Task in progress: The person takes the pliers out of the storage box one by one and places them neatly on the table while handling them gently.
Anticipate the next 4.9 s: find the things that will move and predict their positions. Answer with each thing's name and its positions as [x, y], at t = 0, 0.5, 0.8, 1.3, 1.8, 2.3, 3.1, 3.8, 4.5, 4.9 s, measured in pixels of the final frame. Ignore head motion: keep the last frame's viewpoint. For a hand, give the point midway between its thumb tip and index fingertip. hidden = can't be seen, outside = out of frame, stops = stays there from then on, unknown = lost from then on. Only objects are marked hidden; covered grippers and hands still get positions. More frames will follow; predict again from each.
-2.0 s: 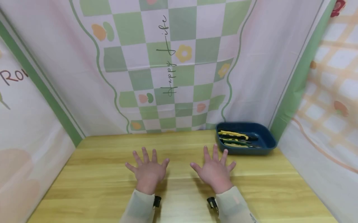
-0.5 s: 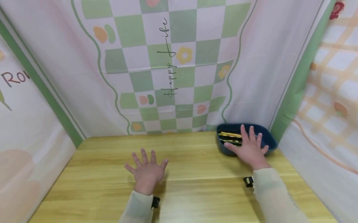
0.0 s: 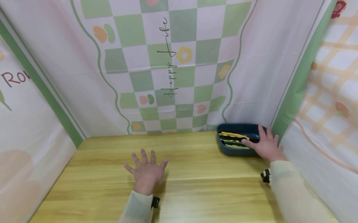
dark blue plastic storage box: [247, 139] [247, 139] [247, 139] [246, 140] [244, 140] [244, 140] [240, 142] [235, 143] [227, 146] [222, 149]
yellow and black combination pliers: [237, 136] [237, 136] [237, 136] [237, 136] [236, 137] [236, 137] [233, 138] [229, 140] [222, 143] [217, 146]
green and yellow pliers: [236, 145] [236, 145] [236, 145] [237, 145] [236, 145] [236, 146] [234, 147] [228, 149] [221, 153] [216, 156]
right hand: [259, 132] [264, 133] [266, 133] [269, 137] [268, 139] [272, 140] [268, 142] [263, 145] [256, 148] [250, 151]

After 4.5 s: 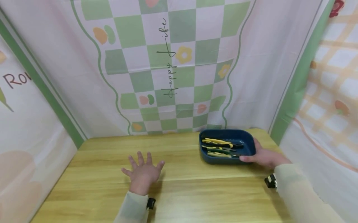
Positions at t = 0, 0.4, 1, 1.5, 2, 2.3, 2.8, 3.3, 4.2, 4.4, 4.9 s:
dark blue plastic storage box: [227, 146] [221, 149] [212, 154] [207, 158] [208, 158] [208, 158] [206, 160] [204, 162] [203, 165] stops
yellow and black combination pliers: [222, 143] [216, 146] [208, 151] [203, 154] [203, 154] [203, 154] [201, 155] [200, 157] [199, 161] stops
green and yellow pliers: [220, 153] [215, 156] [206, 163] [202, 168] [202, 168] [202, 167] [200, 169] [199, 172] [198, 175] stops
left hand: [164, 157] [164, 157] [164, 157] [162, 157] [161, 158] [161, 158] [161, 158] [161, 158] [157, 142] [160, 142] [174, 144]
right hand: [256, 148] [250, 150] [242, 156] [237, 159] [239, 155] [239, 156] [237, 159] [235, 161] stops

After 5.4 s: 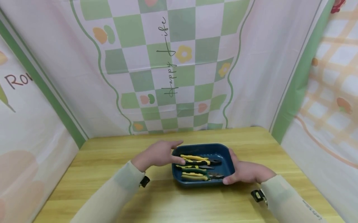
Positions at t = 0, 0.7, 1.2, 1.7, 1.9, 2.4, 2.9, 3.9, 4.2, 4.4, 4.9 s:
yellow and black combination pliers: [200, 160] [200, 160] [200, 160] [201, 162] [202, 162] [205, 155] [199, 142] [167, 141] [156, 152] [149, 156] [150, 163]
left hand: [192, 151] [203, 162] [198, 166] [197, 164] [197, 163] [200, 160] [198, 151] [173, 145] [163, 153] [158, 157] [157, 169]

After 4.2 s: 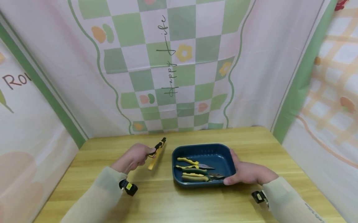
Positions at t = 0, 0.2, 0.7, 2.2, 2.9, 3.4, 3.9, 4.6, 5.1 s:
yellow and black combination pliers: [156, 152] [149, 156] [150, 163] [141, 170] hidden hidden [70, 184] stops
left hand: [163, 153] [158, 157] [157, 170] [148, 176] unknown

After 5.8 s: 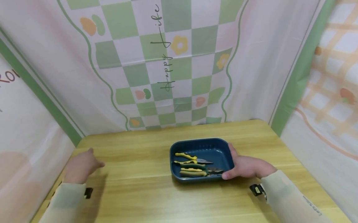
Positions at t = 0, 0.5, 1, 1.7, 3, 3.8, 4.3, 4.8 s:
left hand: [107, 158] [170, 142] [196, 153] [202, 163] [198, 162] [202, 160] [196, 162] [193, 165]

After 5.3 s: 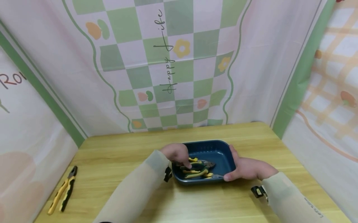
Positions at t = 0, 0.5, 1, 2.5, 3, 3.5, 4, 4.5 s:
green and yellow pliers: [196, 169] [194, 159] [183, 147] [160, 161] [157, 162] [142, 165] [119, 169] [101, 173]
left hand: [194, 165] [191, 160] [181, 153] [169, 164] [165, 169] [150, 172] [127, 175] [109, 178]

